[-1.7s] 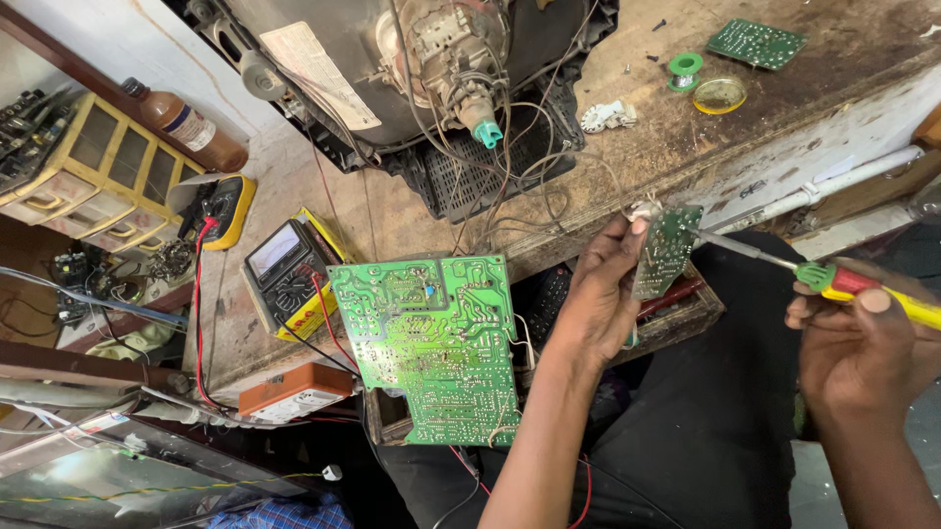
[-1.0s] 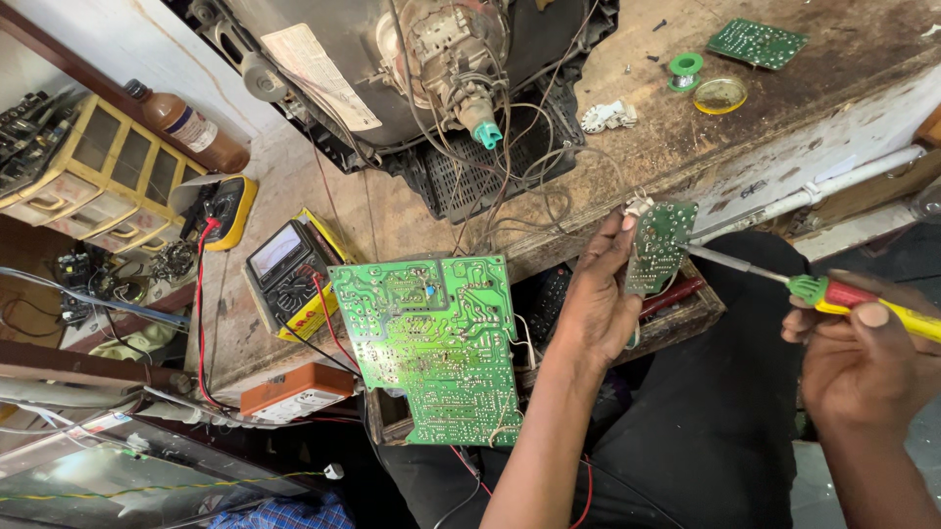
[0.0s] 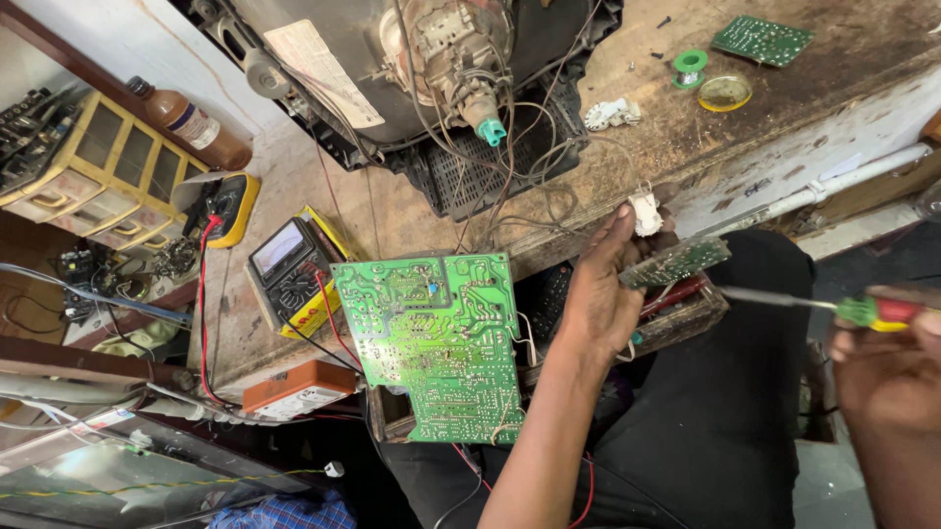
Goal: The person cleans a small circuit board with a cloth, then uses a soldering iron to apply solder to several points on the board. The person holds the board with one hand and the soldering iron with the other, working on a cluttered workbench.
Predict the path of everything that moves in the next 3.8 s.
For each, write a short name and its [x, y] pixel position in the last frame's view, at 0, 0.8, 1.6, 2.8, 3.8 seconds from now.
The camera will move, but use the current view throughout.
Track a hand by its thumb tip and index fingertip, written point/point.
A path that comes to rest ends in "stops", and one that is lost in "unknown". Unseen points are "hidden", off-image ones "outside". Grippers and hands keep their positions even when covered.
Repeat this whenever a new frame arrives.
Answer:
soldering iron with red and yellow handle: [860, 312] [925, 250] outside hidden hidden
white plastic CRT socket: [645, 212] [640, 221] [620, 225] [653, 233] [651, 237]
left hand: [623, 208]/[655, 196] [640, 217]/[645, 221] [599, 223]/[601, 203] [666, 263]/[646, 212] [648, 260]/[639, 214]
right hand: [924, 326]/[882, 317] outside/[939, 290] outside [697, 227]/[687, 209] [700, 244]/[692, 237]

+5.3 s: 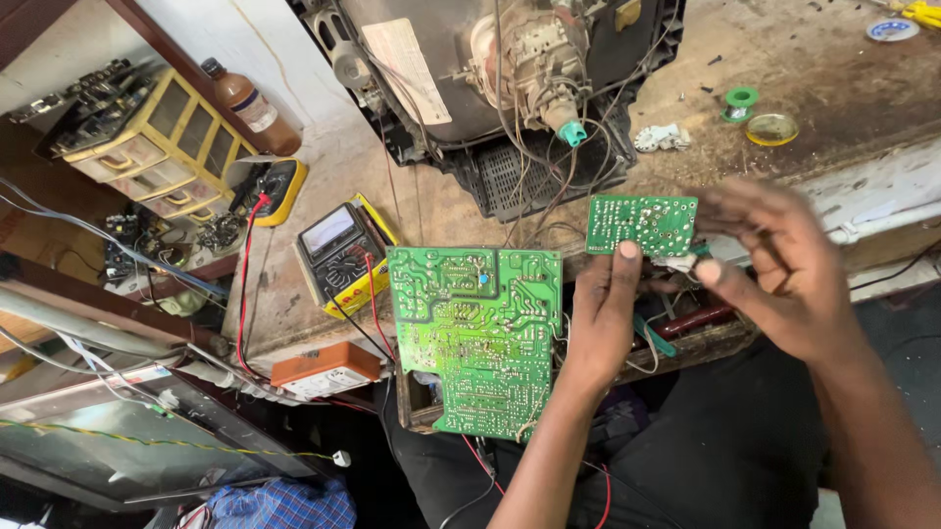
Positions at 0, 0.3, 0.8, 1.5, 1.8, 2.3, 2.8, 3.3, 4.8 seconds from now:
white plastic CRT socket: [675, 262] [672, 247] [694, 225] [674, 227] [684, 222] [681, 225] [665, 230] [663, 230] [678, 227]
small green and tan circuit board: [641, 226] [628, 219] [617, 203] [615, 208] [599, 214] [604, 212] [611, 220] [613, 224] [639, 223]
left hand: [628, 248]/[659, 255] [613, 240]/[645, 255] [614, 222]/[631, 214] [624, 206]/[620, 206] [617, 209]/[628, 197] [630, 218]/[631, 188] [643, 221]/[644, 238] [629, 227]/[624, 214] [664, 233]/[655, 207]
right hand: [707, 271]/[728, 185] [677, 274]/[701, 199] [694, 248]/[731, 176] [691, 255]/[695, 223] [690, 239]/[703, 211] [673, 249]/[689, 196] [679, 243]/[681, 207] [675, 242]/[676, 211] [686, 246]/[690, 217]

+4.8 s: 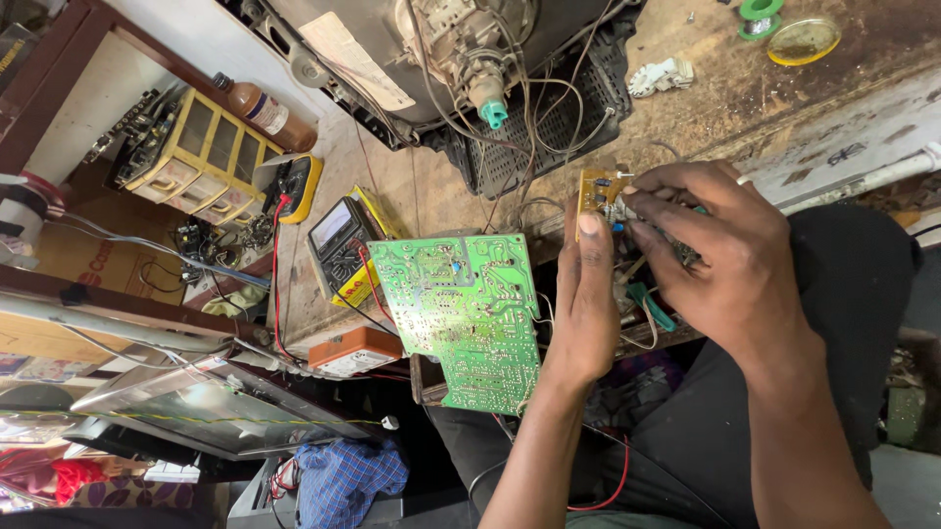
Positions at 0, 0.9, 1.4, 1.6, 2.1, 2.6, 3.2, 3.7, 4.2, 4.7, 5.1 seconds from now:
white plastic CRT socket: [625, 206] hidden hidden hidden hidden [680, 192] [677, 201] [677, 203] [675, 200] [685, 212] [700, 199]
small green and tan circuit board: [603, 198] [662, 181] [687, 192] [687, 179] [679, 181] [641, 214] [647, 227] [653, 227] [640, 216] [637, 221] [655, 214]
left hand: [587, 220]/[611, 180] [653, 213]/[645, 175] [682, 217]/[645, 156] [679, 219]/[630, 147] [669, 211]/[640, 152] [642, 229]/[627, 173] [679, 263]/[631, 175] [672, 254]/[644, 181] [668, 249]/[626, 174] [667, 243]/[623, 188] [661, 238]/[653, 199]
right hand: [640, 225]/[634, 194] [686, 229]/[687, 188] [733, 201]/[711, 179] [742, 199]/[726, 180] [723, 212]/[723, 159] [692, 224]/[686, 188] [710, 218]/[710, 191] [707, 228]/[707, 205] [684, 236]/[690, 205] [680, 238]/[684, 193] [701, 218]/[694, 177]

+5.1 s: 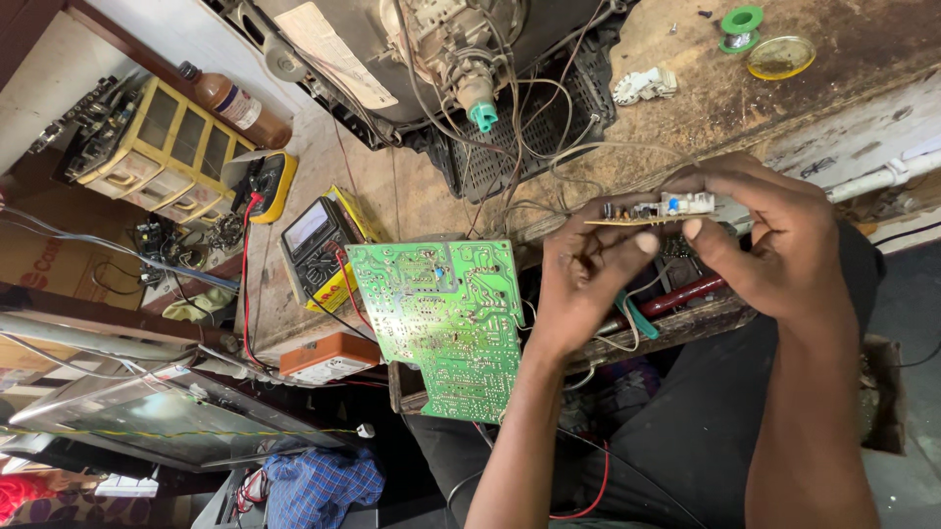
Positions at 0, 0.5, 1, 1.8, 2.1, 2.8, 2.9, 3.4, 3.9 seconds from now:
small green and tan circuit board: [644, 219] [658, 204] [660, 201] [650, 206] [643, 197] [623, 202] [626, 202] [599, 198] [592, 201]
left hand: [651, 242]/[642, 204] [645, 219]/[599, 157] [677, 249]/[654, 168] [665, 246]/[653, 172] [666, 247]/[649, 170] [635, 246]/[612, 195] [633, 245]/[610, 191] [619, 242]/[599, 180] [613, 245]/[584, 169]
right hand: [690, 223]/[682, 182] [701, 214]/[683, 182] [707, 211]/[685, 193] [684, 226]/[681, 197] [683, 219]/[684, 177] [666, 208]/[657, 204] [677, 214]/[668, 208] [722, 288]/[714, 255] [701, 282]/[686, 262]

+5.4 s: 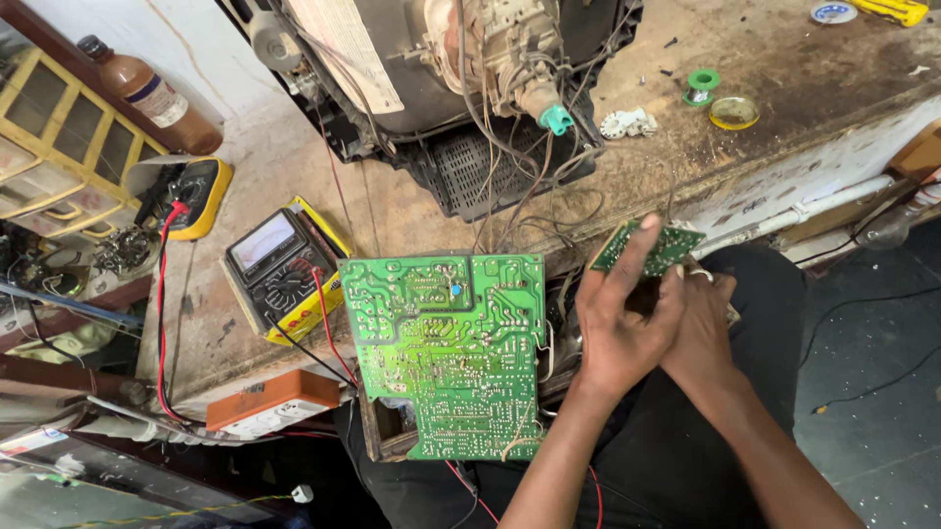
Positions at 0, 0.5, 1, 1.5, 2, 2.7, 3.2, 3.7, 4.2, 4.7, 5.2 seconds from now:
small green and tan circuit board: [647, 247] [636, 256] [621, 251] [613, 249] stops
metal tweezers: hidden [783, 280] [903, 231] [736, 94] [774, 162] [822, 245] [802, 319] [842, 316] outside outside [894, 249]
left hand: [674, 272]/[653, 221] [659, 273]/[641, 222] [648, 274]/[610, 216] [643, 273]/[601, 215] [638, 268]/[597, 212] [639, 272]/[597, 212] [636, 272]/[594, 214] [643, 270]/[600, 212] stops
right hand: [629, 300]/[644, 283] [795, 281]/[805, 285] [835, 258]/[836, 269] [748, 85]/[748, 89] [797, 138]/[804, 132] [802, 247]/[812, 233] [780, 303]/[784, 294] [812, 318]/[827, 321] [915, 314]/outside outside [840, 297]/[848, 300]

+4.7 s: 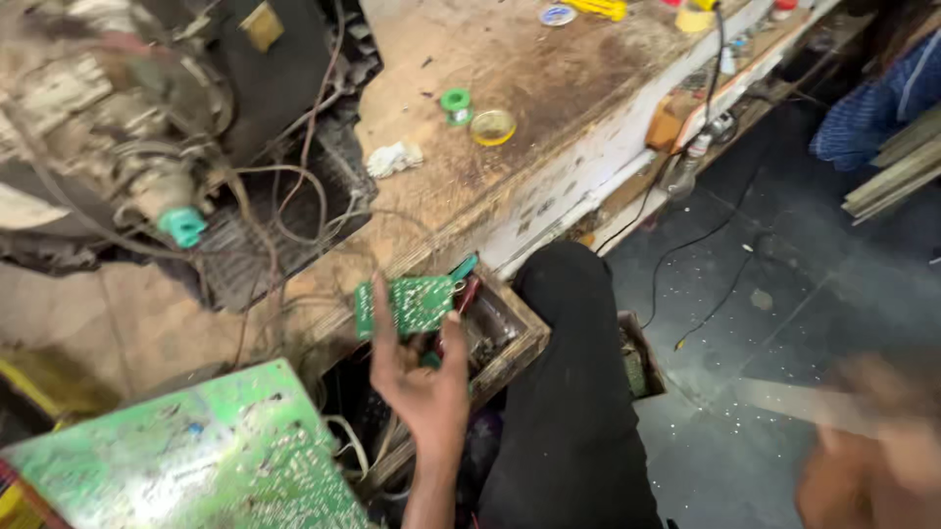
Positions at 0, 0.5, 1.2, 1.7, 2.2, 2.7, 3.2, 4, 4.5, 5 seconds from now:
metal tweezers: [816, 407] [645, 246] [492, 102] [477, 121] [483, 121] [476, 122] [486, 120] [506, 257] [509, 255] [500, 266]
right hand: [826, 338]/[843, 328] [630, 286]/[636, 288] [499, 85]/[500, 96] [477, 104]/[495, 103] [486, 101]/[501, 101] [477, 107]/[490, 106] [491, 103]/[505, 106] [492, 275]/[494, 263] [495, 272]/[497, 260] [484, 284]/[486, 272]

